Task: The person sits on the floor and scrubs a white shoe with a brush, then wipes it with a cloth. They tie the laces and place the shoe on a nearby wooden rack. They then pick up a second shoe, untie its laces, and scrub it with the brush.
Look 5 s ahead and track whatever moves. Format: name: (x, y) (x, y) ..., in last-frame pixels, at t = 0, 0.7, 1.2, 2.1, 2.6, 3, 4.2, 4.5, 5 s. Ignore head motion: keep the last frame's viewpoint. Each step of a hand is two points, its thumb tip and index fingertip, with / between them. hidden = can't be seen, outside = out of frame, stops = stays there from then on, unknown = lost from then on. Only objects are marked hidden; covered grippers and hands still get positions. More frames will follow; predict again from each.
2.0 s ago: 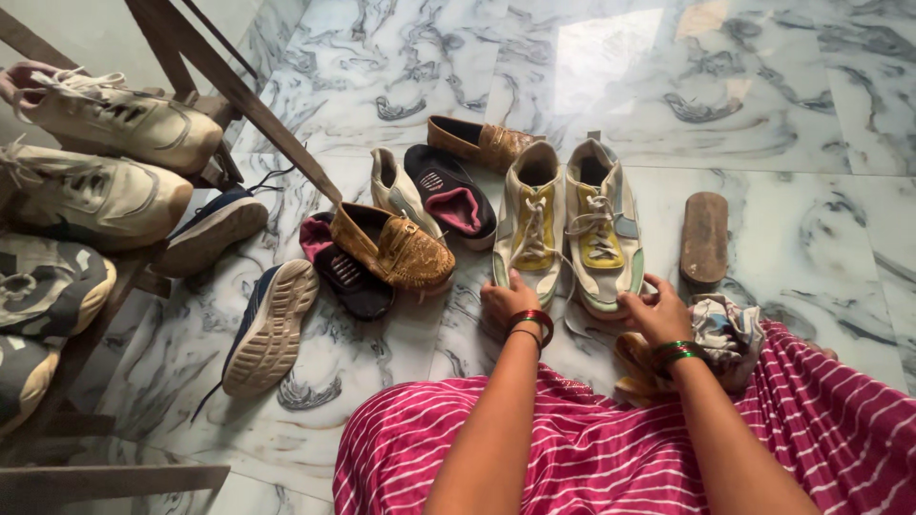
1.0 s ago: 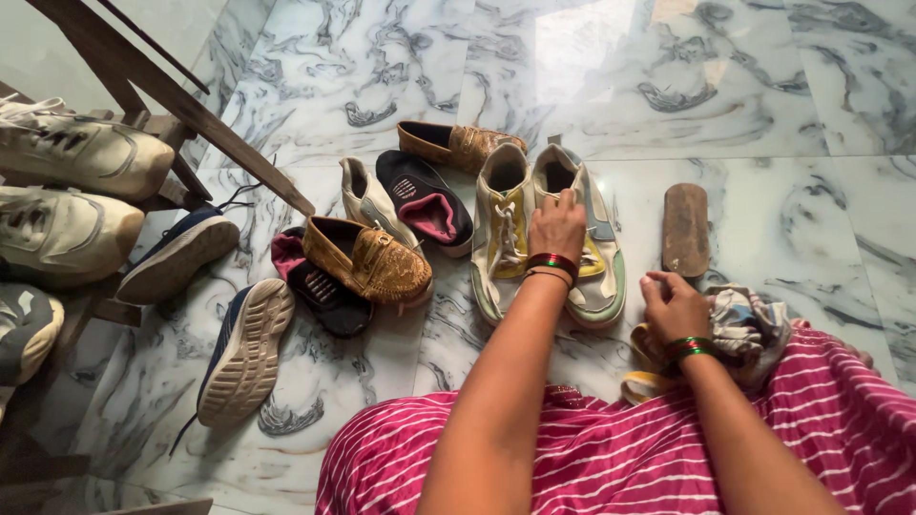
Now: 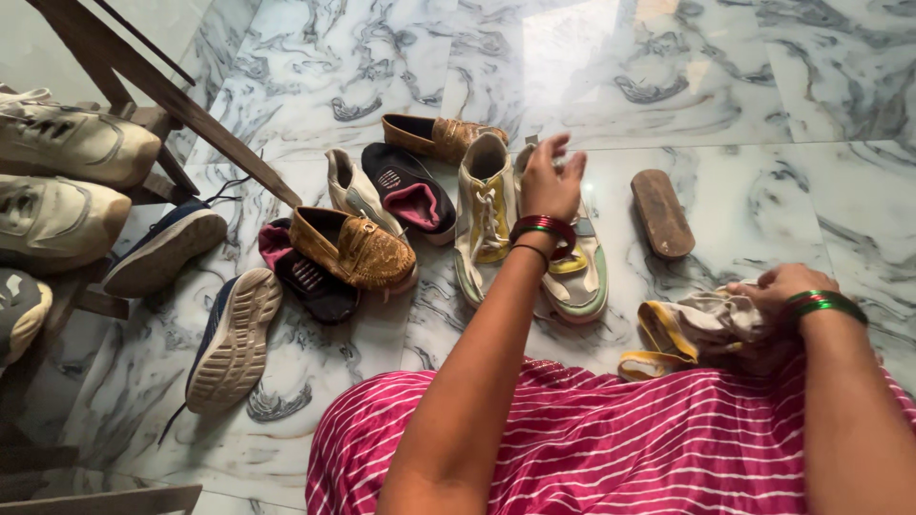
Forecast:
white sneaker with yellow and green trim: (575, 262) (575, 262) (575, 262) (582, 231) (559, 269) (542, 279) (489, 280) (484, 282) (491, 290)
white cloth with yellow edging: (711, 326) (750, 273) (780, 296) (675, 294) stops
left hand: (582, 156)/(566, 141) (844, 405)/(812, 338) outside (564, 205)/(564, 181) (545, 250)/(553, 236) (544, 265)/(548, 249) (536, 244)/(540, 239) (538, 247)/(541, 239) (539, 240)/(551, 238)
right hand: (746, 300)/(759, 279) (791, 235)/(798, 221) (845, 302)/(840, 293) (648, 218)/(663, 181) (584, 275)/(596, 261) (705, 229)/(689, 246) (582, 238)/(578, 238) (595, 221)/(584, 224) (569, 264)/(559, 239)

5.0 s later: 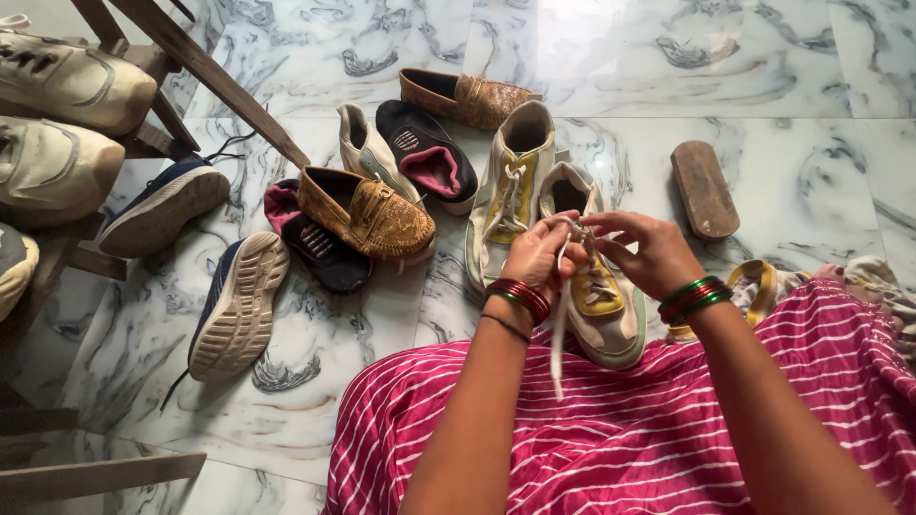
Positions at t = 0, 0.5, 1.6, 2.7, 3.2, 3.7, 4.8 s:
white sneaker with yellow and green trim: (595, 279) (592, 268) (595, 272) (592, 267) (595, 274) (607, 304) (553, 224)
wooden shoe brush: (704, 189) (704, 189) (704, 189) (704, 189) (704, 189) (700, 178) (648, 185)
left hand: (562, 220)/(574, 219) (517, 215)/(501, 212) (581, 252)/(575, 228) (427, 225)/(398, 236) (608, 206)/(582, 209) (609, 228)/(577, 240) (521, 223)/(552, 231)
right hand: (595, 247)/(586, 220) (589, 247)/(584, 220) (598, 238)/(606, 233) (780, 201)/(803, 200) (678, 227)/(700, 207) (670, 229)/(669, 214) (632, 218)/(660, 182)

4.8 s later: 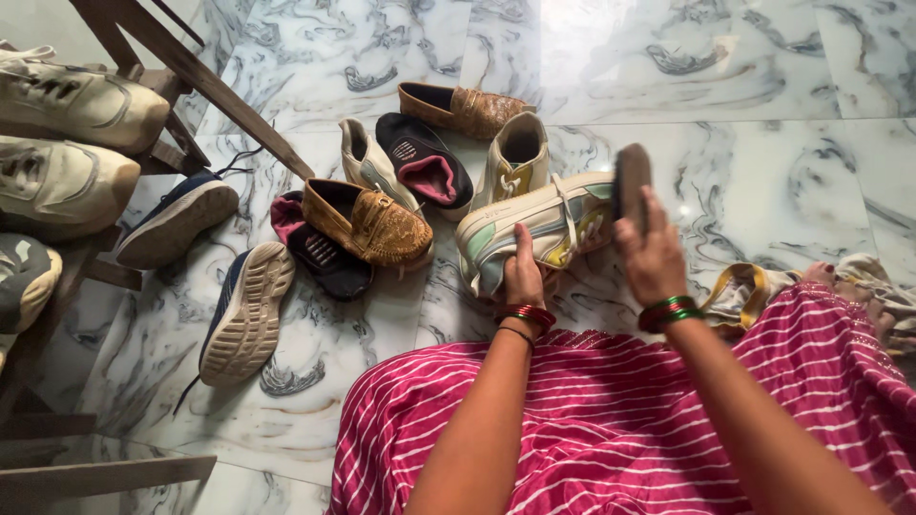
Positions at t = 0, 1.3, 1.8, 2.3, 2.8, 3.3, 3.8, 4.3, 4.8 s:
white sneaker with yellow and green trim: (547, 229) (545, 221) (550, 213) (553, 214) (543, 218) (546, 218) (538, 219) (550, 219) (563, 216)
wooden shoe brush: (633, 189) (578, 221) (543, 378) (536, 305) (571, 213) (589, 206) (561, 216) (641, 203) (522, 229)
left hand: (515, 228)/(546, 235) (485, 226)/(528, 213) (462, 218)/(512, 203) (537, 234)/(537, 224) (493, 219)/(527, 210) (487, 221)/(518, 211) (498, 221)/(536, 216) (497, 223)/(531, 215) (487, 230)/(537, 217)
right hand: (623, 221)/(649, 185) (584, 263)/(600, 216) (609, 395)/(539, 358) (599, 331)/(543, 285) (575, 256)/(599, 199) (596, 255)/(612, 193) (566, 260)/(587, 201) (627, 237)/(667, 191) (541, 280)/(553, 215)

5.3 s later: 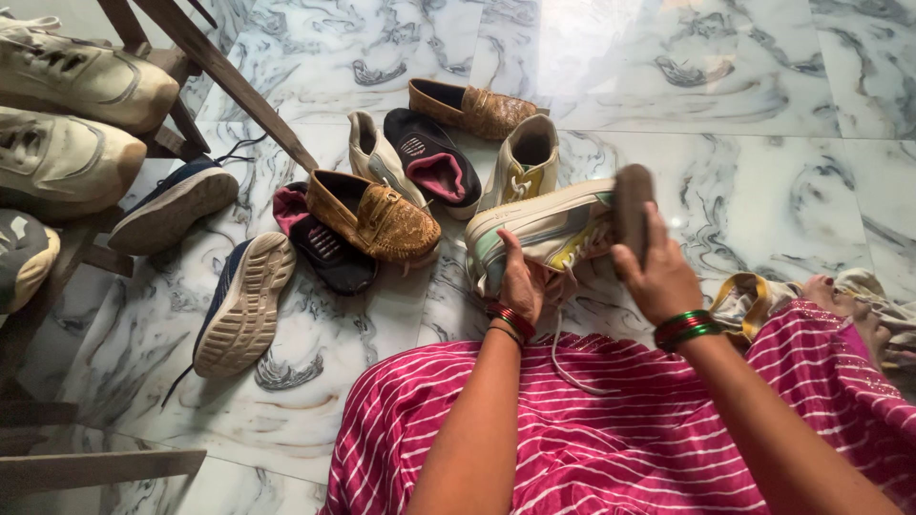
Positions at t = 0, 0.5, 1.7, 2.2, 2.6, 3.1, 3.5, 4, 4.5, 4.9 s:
white sneaker with yellow and green trim: (552, 229) (546, 228) (536, 227) (533, 228) (533, 229) (553, 230) (564, 205) (587, 225) (563, 188) (589, 209)
wooden shoe brush: (633, 212) (578, 225) (629, 205) (624, 200) (591, 217) (656, 179) (553, 241) (698, 157) (547, 263) (666, 180)
left hand: (497, 231)/(543, 221) (492, 230)/(541, 223) (482, 223)/(516, 235) (479, 222)/(514, 224) (478, 216)/(514, 218) (522, 216)/(536, 214) (496, 210)/(530, 214) (517, 221)/(553, 221) (485, 221)/(526, 213) (512, 234)/(555, 224)
right hand: (617, 249)/(654, 201) (576, 274)/(600, 216) (621, 257)/(642, 196) (620, 243)/(646, 185) (590, 258)/(612, 203) (643, 225)/(676, 167) (554, 293)/(575, 233) (670, 204)/(721, 152) (551, 318)/(571, 263) (648, 222)/(698, 175)

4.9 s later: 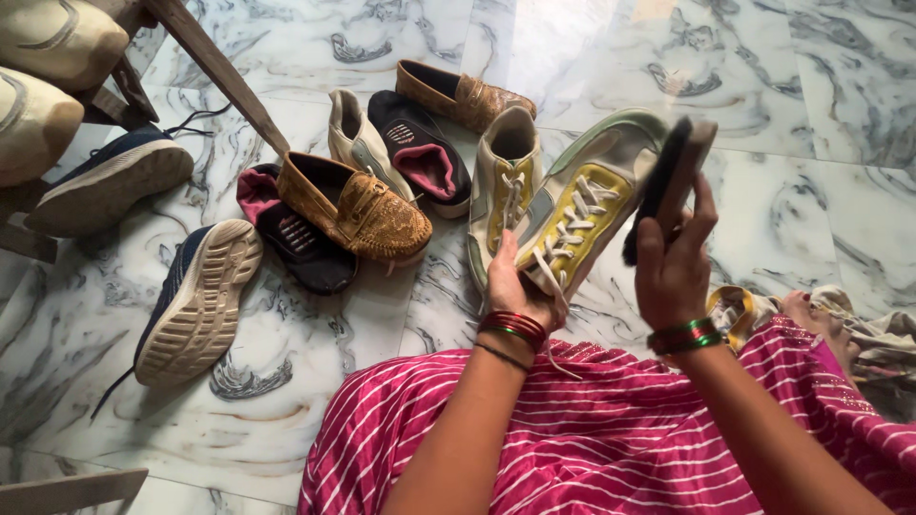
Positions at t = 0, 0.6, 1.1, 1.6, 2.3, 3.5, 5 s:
white sneaker with yellow and green trim: (584, 207) (573, 194) (533, 176) (543, 185) (543, 182) (543, 202) (539, 235)
wooden shoe brush: (670, 183) (628, 202) (561, 291) (621, 142) (604, 185) (599, 185) (643, 208)
left hand: (504, 228)/(548, 220) (493, 232)/(541, 220) (472, 232)/(517, 216) (476, 230)/(519, 213) (477, 229)/(525, 212) (489, 215)/(542, 202) (546, 251)/(542, 218)
right hand: (648, 224)/(701, 180) (609, 239)/(660, 195) (554, 331)/(586, 277) (601, 192)/(654, 144) (588, 226)/(637, 173) (592, 243)/(623, 185) (638, 234)/(664, 193)

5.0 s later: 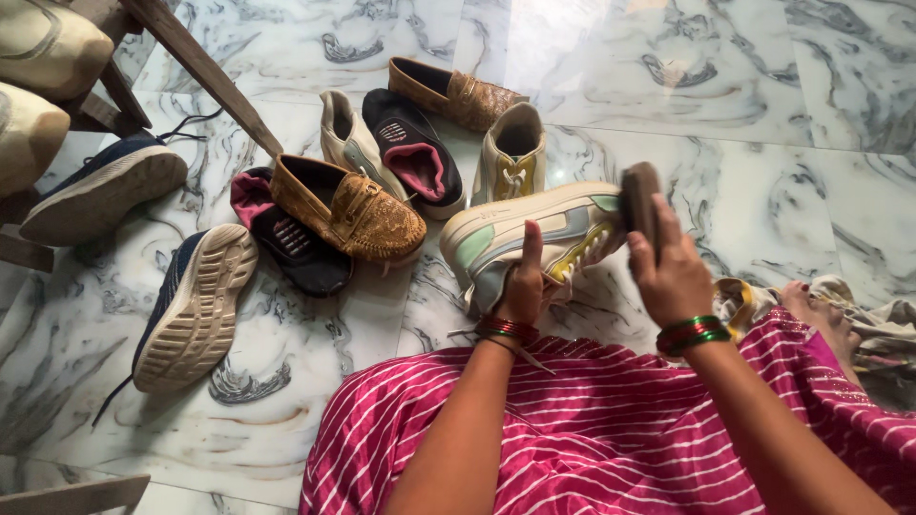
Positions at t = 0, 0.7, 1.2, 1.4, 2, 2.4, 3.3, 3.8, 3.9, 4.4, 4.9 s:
white sneaker with yellow and green trim: (537, 236) (531, 237) (514, 237) (511, 233) (501, 230) (518, 229) (514, 231) (498, 222) (508, 222) (533, 211) (557, 193)
wooden shoe brush: (641, 209) (622, 215) (531, 229) (549, 219) (539, 209) (616, 223) (602, 239) (552, 214) (579, 228) (606, 208) (652, 167)
left hand: (544, 253)/(540, 219) (473, 223)/(510, 209) (474, 229)/(518, 212) (492, 229)/(534, 239) (505, 227)/(526, 246) (509, 235)/(528, 259) (497, 231)/(523, 245) (545, 253)/(545, 245) (551, 254)/(551, 265) (621, 266)/(601, 237) (624, 237)/(599, 206)
right hand: (636, 235)/(662, 193) (615, 247)/(638, 199) (541, 282)/(552, 221) (558, 264)/(573, 207) (553, 265)/(568, 203) (614, 252)/(634, 209) (591, 274)/(624, 225) (566, 276)/(575, 218) (588, 283)/(604, 230) (616, 256)/(632, 209) (680, 228)/(650, 152)

